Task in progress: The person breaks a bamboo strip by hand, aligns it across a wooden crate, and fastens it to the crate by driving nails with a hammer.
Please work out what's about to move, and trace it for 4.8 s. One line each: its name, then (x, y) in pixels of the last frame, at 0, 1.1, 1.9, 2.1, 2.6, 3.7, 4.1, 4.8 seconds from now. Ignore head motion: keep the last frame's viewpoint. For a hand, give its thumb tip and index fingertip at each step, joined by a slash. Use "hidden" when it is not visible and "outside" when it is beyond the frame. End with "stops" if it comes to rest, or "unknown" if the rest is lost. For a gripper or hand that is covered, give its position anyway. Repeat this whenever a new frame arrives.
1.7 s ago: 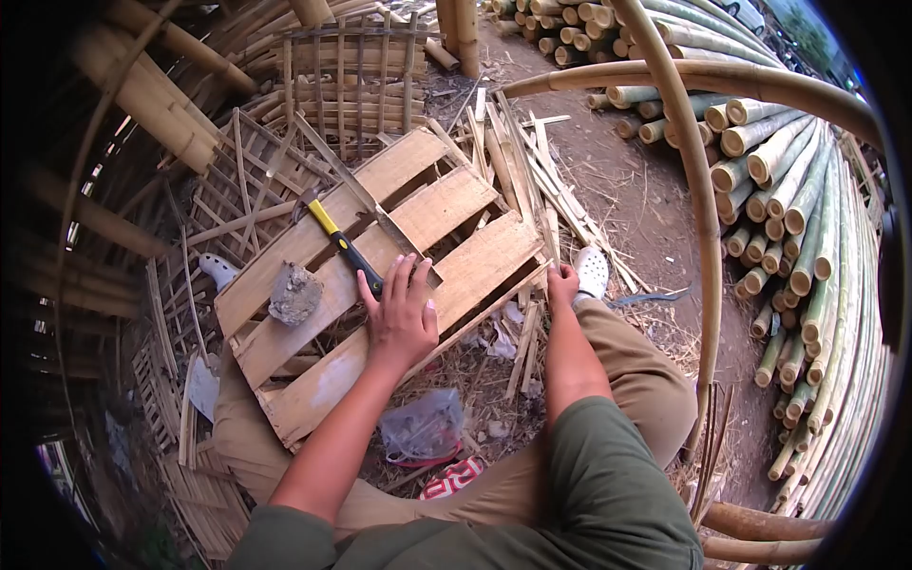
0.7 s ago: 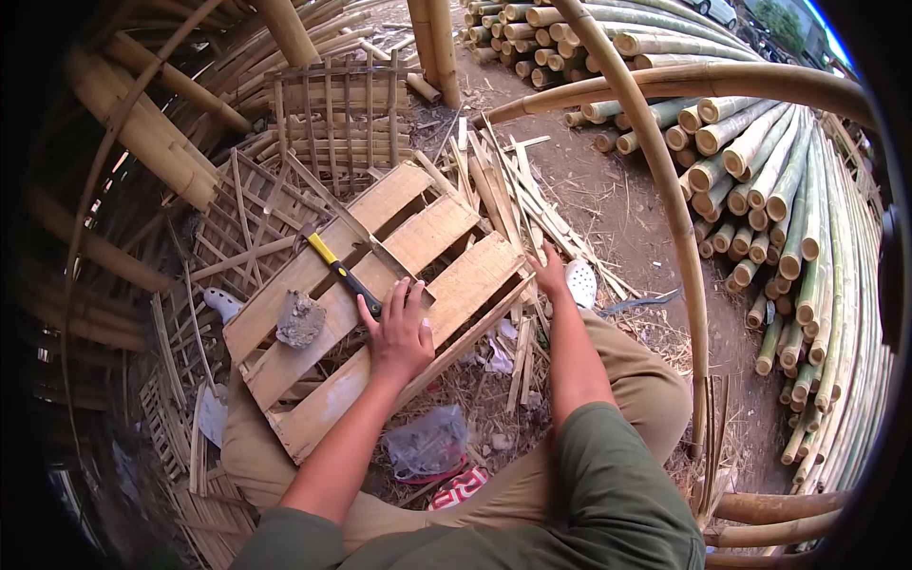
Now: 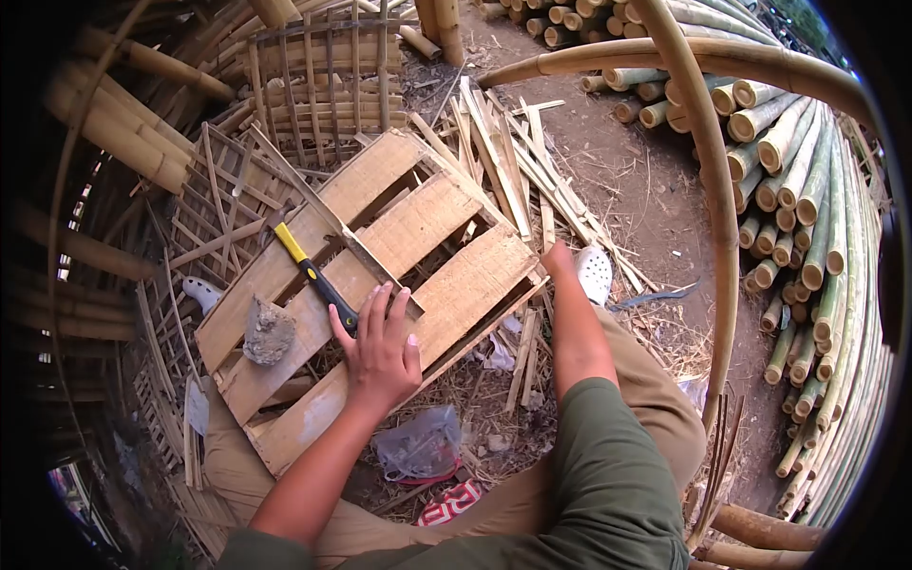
rough grey stone: (268, 331) (268, 331) (268, 331) (268, 331) (268, 331) (268, 331) (271, 326) (235, 315)
wide pale bamboo strip: (546, 211) (615, 159) (317, 182) (297, 206) (268, 264) (276, 282) stops
left hand: (410, 342)/(402, 291) (410, 339)/(398, 293) (408, 340)/(404, 295) (405, 339)/(403, 294) (404, 341)/(400, 299) (328, 481)/(346, 451) (275, 367)/(229, 315) (221, 345)/(233, 334)
right hand: (543, 254)/(553, 249) (669, 136)/(669, 148) (507, 244)/(482, 273) (450, 251)/(423, 274) (396, 373)/(379, 350) (374, 339)/(369, 308) (375, 346)/(351, 299) (391, 338)/(367, 299)

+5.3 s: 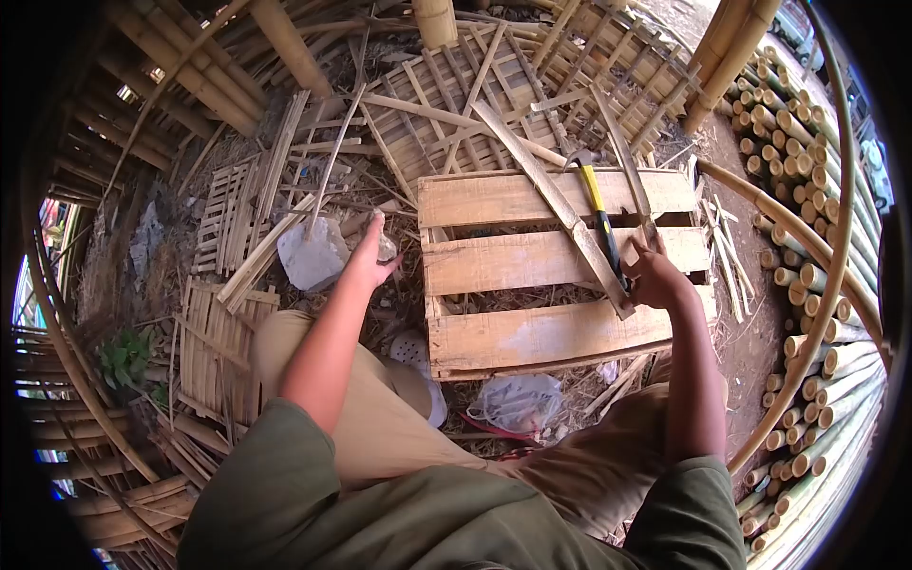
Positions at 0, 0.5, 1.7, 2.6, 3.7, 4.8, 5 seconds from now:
yellow and black claw hammer: (601, 217) (601, 217) (601, 217) (600, 211) (661, 151) (574, 196) (571, 200)
wide pale bamboo strip: (557, 204) (557, 204) (490, 238) (462, 260) (433, 198) (460, 166) (428, 171)
left hand: (378, 212)/(381, 225) (504, 233)/(514, 197) (520, 259)/(543, 248) (491, 279)/(521, 258) (475, 223)/(509, 203) (473, 167)/(328, 141) (415, 135)/(421, 120)
right hand: (623, 305)/(621, 268) (620, 310)/(619, 272) (621, 297)/(611, 265) (606, 254)/(619, 266) (653, 214)/(643, 213) (569, 272)/(580, 268) (565, 278)/(579, 271)

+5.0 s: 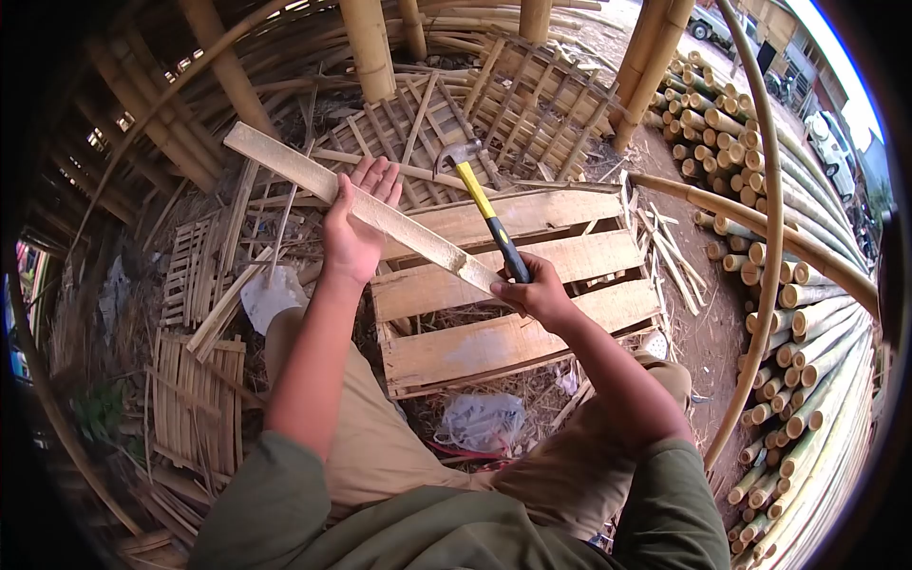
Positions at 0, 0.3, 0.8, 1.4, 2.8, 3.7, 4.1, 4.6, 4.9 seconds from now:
yellow and black claw hammer: (492, 219) (500, 207) (517, 219) (466, 249) (478, 248) (506, 247) (448, 237) (460, 203) (439, 263)
wide pale bamboo strip: (366, 208) (320, 206) (322, 141) (367, 110) (340, 128) (292, 133) (344, 117) (324, 119) (308, 126)
left hand: (352, 176)/(358, 165) (275, 173)/(313, 180) (309, 112)/(346, 126) (339, 71)/(383, 98) (300, 84)/(350, 104) (236, 114)/(301, 124) (312, 92)/(363, 118) (287, 88)/(336, 108) (268, 96)/(318, 109)
right hand: (493, 286)/(506, 279) (499, 263)/(503, 270) (510, 272)/(509, 270) (486, 280)/(493, 277) (486, 271)/(501, 293) (510, 272)/(524, 295) (457, 260)/(478, 276) (453, 233)/(469, 255) (449, 282)/(468, 298)

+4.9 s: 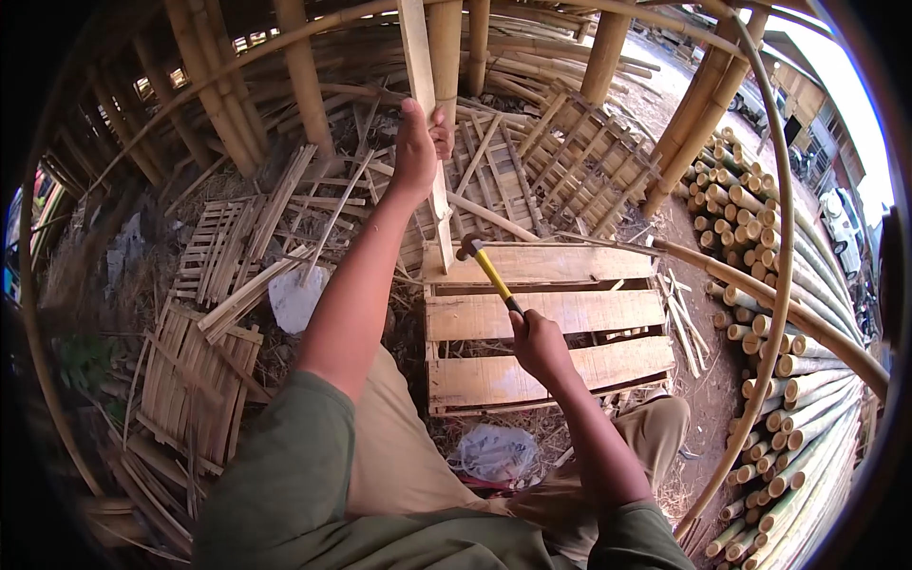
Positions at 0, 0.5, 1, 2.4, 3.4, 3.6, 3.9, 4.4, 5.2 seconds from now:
yellow and black claw hammer: (506, 295) (515, 276) (487, 309) (538, 280) (529, 313) stops
wide pale bamboo strip: (429, 140) (424, 142) (434, 144) (419, 148) (452, 148) (434, 149) (430, 151) (444, 147) (411, 146)
L-shaped joined bamboo strips: (610, 244) (610, 244) (610, 244) (610, 244) (610, 244) (610, 244) (610, 244) (615, 241) (659, 205)
left hand: (403, 98)/(437, 126) (394, 99)/(433, 127) (405, 103)/(443, 133) (390, 106)/(426, 132) (439, 110)/(468, 140) (410, 111)/(442, 138) (401, 122)/(435, 146) (416, 113)/(440, 143) (368, 119)/(408, 142)
right hand: (513, 313)/(524, 331) (520, 294)/(528, 314) (493, 323)/(508, 338) (537, 306)/(548, 314) (545, 244)/(576, 208) (618, 252)/(630, 226) (604, 264)/(615, 249) (647, 254)/(642, 261) (678, 276)/(686, 283)

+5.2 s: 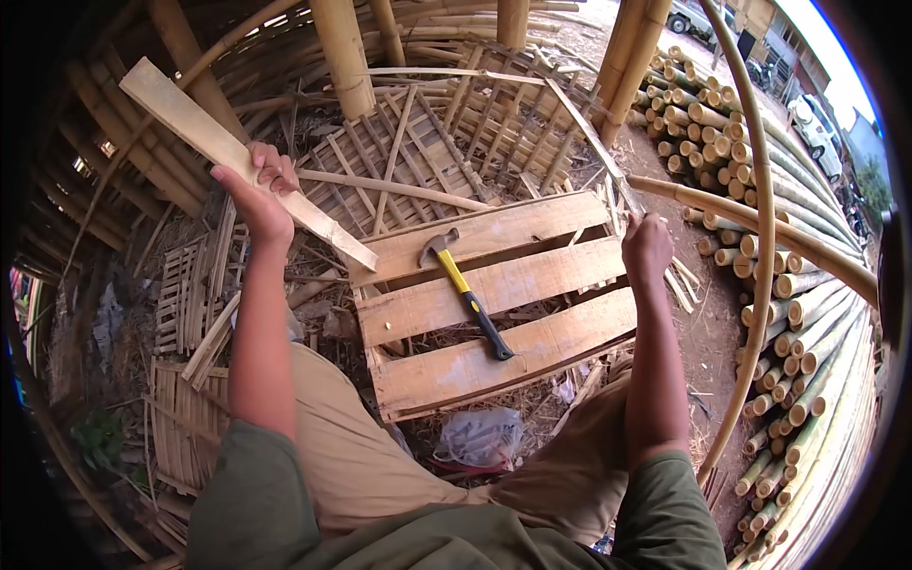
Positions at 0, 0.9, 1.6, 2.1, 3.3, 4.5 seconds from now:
wide pale bamboo strip: (259, 172) (358, 258) (390, 265) (426, 296) (442, 325) (466, 341)
L-shaped joined bamboo strips: (594, 141) (535, 237) (549, 254) (570, 243) (563, 232) (571, 233)
left hand: (203, 168)/(262, 167) (249, 209)/(278, 190) (350, 249)/(347, 227) (387, 293)/(377, 271) (424, 370)/(420, 324) (468, 281)/(452, 294)
right hand: (633, 218)/(644, 224) (577, 312)/(586, 298) (577, 308)/(580, 305) (568, 285)/(577, 292) (563, 293)/(576, 298) (566, 298)/(567, 305)

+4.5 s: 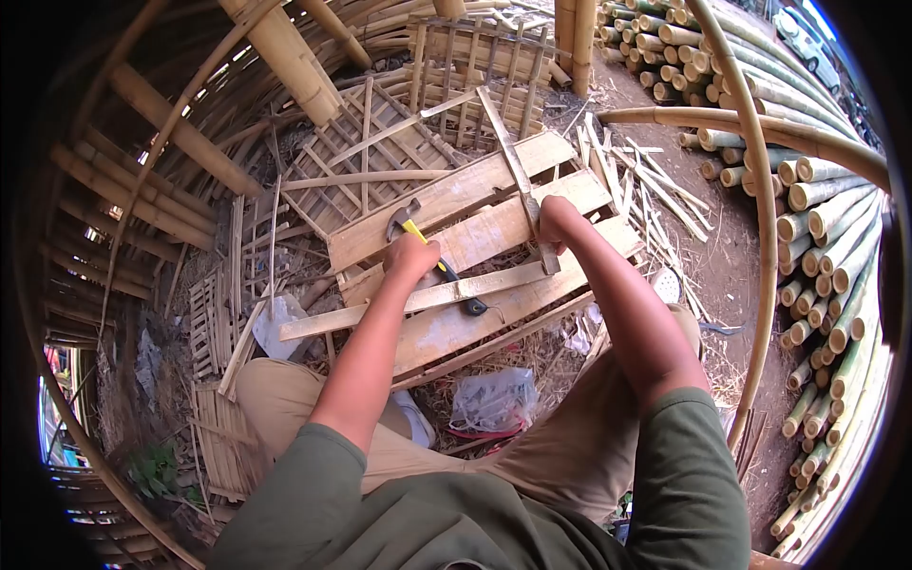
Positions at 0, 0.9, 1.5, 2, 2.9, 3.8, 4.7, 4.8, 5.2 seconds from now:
yellow and black claw hammer: (432, 256) (362, 209) (405, 303) (406, 312) (403, 304) (406, 299) (412, 301) (412, 301) (431, 292)
L-shaped joined bamboo strips: (517, 174) (517, 174) (518, 172) (513, 174) (506, 167) stops
left hand: (436, 245)/(424, 261) (363, 188)/(367, 203) (426, 309)/(410, 295) (426, 311)/(413, 302) (417, 308)/(408, 295) (423, 300)/(412, 292) (430, 303)/(419, 295) (432, 302)/(419, 295) (442, 298)/(434, 289)
right hand: (546, 244)/(549, 251) (542, 247)/(549, 244) (548, 242)/(544, 236) (544, 226)/(549, 225) (532, 222)/(537, 220) (530, 221)/(540, 222) (532, 220)/(542, 219) (532, 219)/(544, 218) (530, 221)/(550, 216)

